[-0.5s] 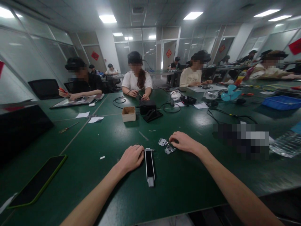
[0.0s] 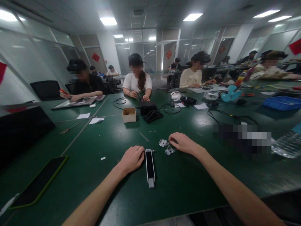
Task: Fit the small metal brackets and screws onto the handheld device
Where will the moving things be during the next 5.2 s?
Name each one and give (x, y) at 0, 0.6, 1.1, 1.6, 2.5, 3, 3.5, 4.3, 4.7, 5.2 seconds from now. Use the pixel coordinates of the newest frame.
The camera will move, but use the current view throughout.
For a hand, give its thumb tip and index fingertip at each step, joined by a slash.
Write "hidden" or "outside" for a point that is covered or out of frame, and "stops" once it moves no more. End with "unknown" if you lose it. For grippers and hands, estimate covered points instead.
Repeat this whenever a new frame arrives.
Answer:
small metal fastener: (169, 140) (153, 150) (154, 150) (152, 150) (153, 149) hidden hidden hidden hidden hidden
right hand: (171, 142)/(170, 143) (157, 152)/(154, 152) (157, 152)/(153, 151) (154, 153)/(152, 150) (154, 153)/(151, 149) (214, 123)/(231, 121) (210, 125)/(225, 123) (194, 131)/(203, 125) (188, 134)/(191, 127) (173, 138)/(170, 138)

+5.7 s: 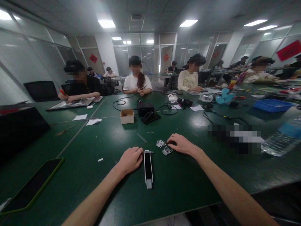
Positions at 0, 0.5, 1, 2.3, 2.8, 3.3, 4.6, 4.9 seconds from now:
right hand: (170, 145)/(168, 144) (190, 128)/(199, 123) (204, 128)/(216, 127) (204, 128)/(213, 128) (203, 129)/(213, 128) (205, 129)/(214, 129) (200, 130)/(210, 128) (202, 130)/(211, 129)

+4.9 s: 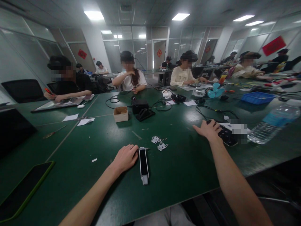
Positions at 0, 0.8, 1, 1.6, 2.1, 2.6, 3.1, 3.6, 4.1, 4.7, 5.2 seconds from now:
right hand: (194, 125)/(203, 123) (195, 124)/(204, 124) (187, 125)/(195, 121) (184, 128)/(190, 123) (185, 128)/(192, 123) (201, 123)/(210, 123) (202, 122)/(213, 123) (195, 121)/(206, 118) stops

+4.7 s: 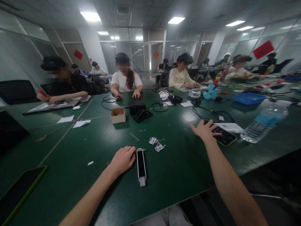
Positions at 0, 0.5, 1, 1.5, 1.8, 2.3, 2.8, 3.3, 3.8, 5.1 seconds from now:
right hand: (192, 123)/(201, 121) (193, 122)/(202, 121) (194, 121)/(203, 120) (194, 122)/(203, 121) (182, 124)/(189, 118) (179, 127)/(186, 123) (183, 126)/(190, 124) (186, 125)/(194, 124) (186, 125)/(193, 124) (196, 123)/(206, 121)

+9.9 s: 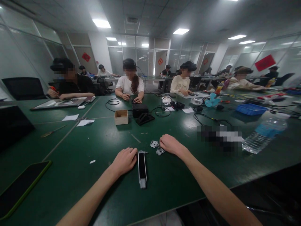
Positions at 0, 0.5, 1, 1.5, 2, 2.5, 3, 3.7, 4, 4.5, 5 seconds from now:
small metal fastener: hidden hidden hidden (161, 149) (149, 149) (146, 152) stops
right hand: (161, 142)/(162, 145) (162, 144)/(162, 146) (162, 144)/(163, 147) (162, 149)/(164, 151) (152, 149)/(149, 150) (148, 153)/(145, 153) stops

